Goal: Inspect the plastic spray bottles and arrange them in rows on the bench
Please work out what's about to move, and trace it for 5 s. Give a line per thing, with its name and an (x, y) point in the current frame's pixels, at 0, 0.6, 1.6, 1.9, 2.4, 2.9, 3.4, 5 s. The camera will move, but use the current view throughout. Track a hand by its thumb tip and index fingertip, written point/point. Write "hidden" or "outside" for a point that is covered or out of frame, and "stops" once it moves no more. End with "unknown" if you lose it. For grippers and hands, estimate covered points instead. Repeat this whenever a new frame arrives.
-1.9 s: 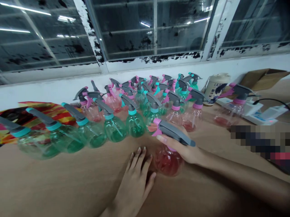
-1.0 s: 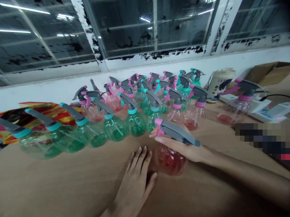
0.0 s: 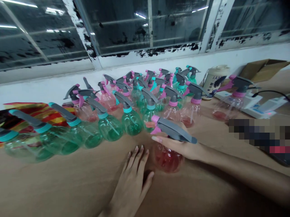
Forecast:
right hand: (154, 140)/(153, 136) (153, 140)/(157, 141) (153, 145)/(150, 126) (155, 141)/(153, 136) (154, 140)/(165, 143) (153, 143)/(150, 131) (155, 141)/(151, 132) (159, 163)/(152, 125)

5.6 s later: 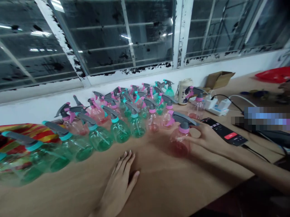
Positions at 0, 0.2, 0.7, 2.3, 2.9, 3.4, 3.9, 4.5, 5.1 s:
pink spray bottle with grey head: (182, 136) (193, 126) (188, 112) (183, 110) stops
pink spray bottle with grey head: (197, 105) (197, 105) (197, 105) (213, 102) (164, 147) (161, 149) (157, 145) stops
left hand: (136, 171)/(135, 154) (134, 170)/(134, 154) (131, 170)/(132, 153) (132, 171)/(132, 153) (137, 173)/(135, 157) (141, 166)/(140, 153) (144, 161)/(143, 148) stops
right hand: (181, 138)/(180, 128) (192, 125)/(193, 122) (185, 109)/(187, 106) (211, 95)/(214, 99) (158, 144)/(160, 135) (157, 149)/(154, 130) (148, 137)/(148, 138) (143, 141)/(146, 141) (144, 139)/(145, 142)

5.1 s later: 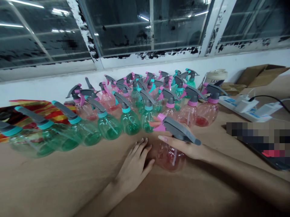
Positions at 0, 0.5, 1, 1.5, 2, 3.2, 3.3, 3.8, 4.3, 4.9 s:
right hand: (159, 138)/(159, 140) (162, 137)/(160, 135) (160, 136)/(158, 137) (160, 138)/(163, 139) (161, 136)/(174, 140) (161, 138)/(159, 132) (162, 137)/(157, 128) (163, 137)/(174, 140) (162, 136)/(160, 133) (161, 138)/(162, 136)

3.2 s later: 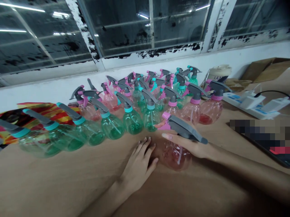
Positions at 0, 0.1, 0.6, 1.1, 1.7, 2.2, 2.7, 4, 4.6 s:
pink spray bottle with grey head: (177, 146) (178, 147) (178, 146) (178, 147) (178, 147) (178, 147) (178, 147) (175, 146) (251, 130)
right hand: (165, 136)/(162, 130) (165, 136)/(161, 126) (166, 135)/(178, 138) (166, 135)/(163, 132) (165, 137)/(165, 134) (165, 135)/(179, 139) (165, 136)/(174, 138) (178, 150)/(179, 138) (289, 124)/(270, 119)

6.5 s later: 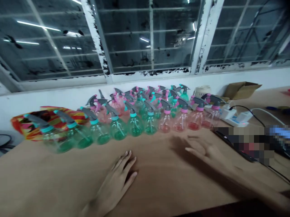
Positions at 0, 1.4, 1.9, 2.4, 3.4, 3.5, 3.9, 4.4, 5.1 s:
green spray bottle with grey head: (53, 136) hidden (54, 149) (100, 174) (174, 152) (173, 152) (166, 143) stops
right hand: (184, 154)/(182, 142) outside/(97, 195) (156, 184)/(146, 166) (176, 173)/(168, 155) (165, 136)/(161, 129) (166, 137)/(161, 133) (159, 131)/(154, 128) (153, 129)/(149, 127) (153, 129)/(147, 121)

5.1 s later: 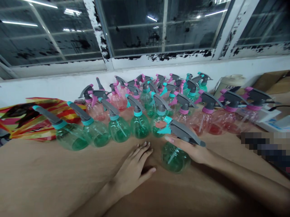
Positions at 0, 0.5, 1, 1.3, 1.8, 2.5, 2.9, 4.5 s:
green spray bottle with grey head: (177, 149) (177, 150) (178, 151) (178, 151) (178, 152) (179, 152) hidden (181, 155)
right hand: (166, 139)/(159, 125) (167, 139)/(164, 138) unknown

